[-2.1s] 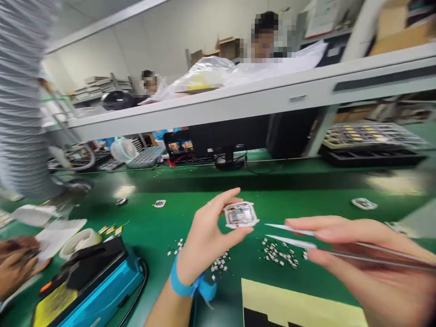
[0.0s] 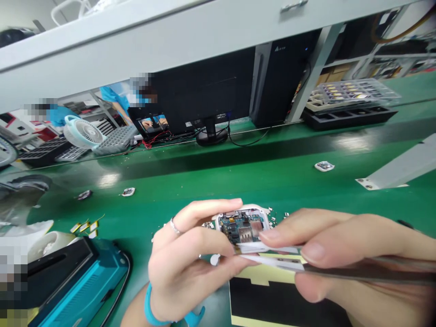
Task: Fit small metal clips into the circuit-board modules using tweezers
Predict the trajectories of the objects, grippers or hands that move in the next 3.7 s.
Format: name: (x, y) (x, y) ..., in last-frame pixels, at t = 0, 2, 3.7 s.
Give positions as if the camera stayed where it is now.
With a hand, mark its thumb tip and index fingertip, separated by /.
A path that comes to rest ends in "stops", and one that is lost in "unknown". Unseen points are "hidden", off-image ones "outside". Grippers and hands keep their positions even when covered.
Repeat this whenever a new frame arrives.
white-tipped metal tweezers: (313, 263) (292, 276) hidden
white-cased circuit-board module: (242, 229) (236, 243) (244, 251)
left hand: (249, 255)/(235, 256) (272, 291)/(232, 254) (273, 311)/(238, 248)

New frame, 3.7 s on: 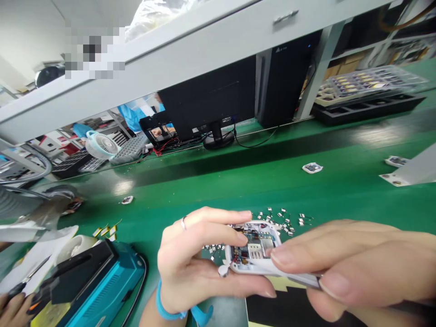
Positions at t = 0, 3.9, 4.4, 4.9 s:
white-cased circuit-board module: (252, 246) (251, 235) (253, 236) (252, 239)
left hand: (284, 303)/(247, 243) (269, 273)/(246, 246) (273, 279)/(246, 248) (273, 285)/(245, 247)

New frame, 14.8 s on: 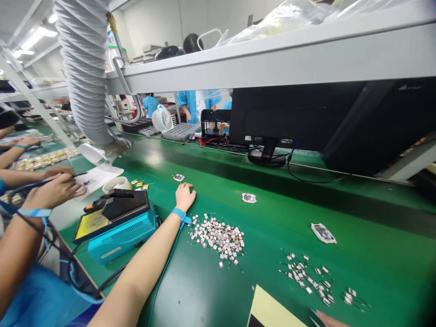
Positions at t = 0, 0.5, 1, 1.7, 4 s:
left hand: (194, 188)/(191, 186) (199, 188)/(197, 184) (253, 195)/(251, 192) unknown

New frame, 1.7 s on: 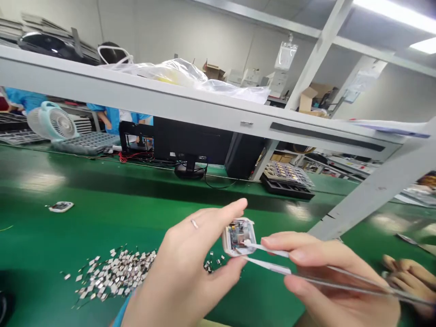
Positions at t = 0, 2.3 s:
white-tipped metal tweezers: (310, 271) (313, 284)
white-cased circuit-board module: (240, 236) (260, 255)
left hand: (232, 249)/(244, 203) (269, 287)/(257, 265)
right hand: (284, 272)/(294, 260) (324, 309)/(344, 295)

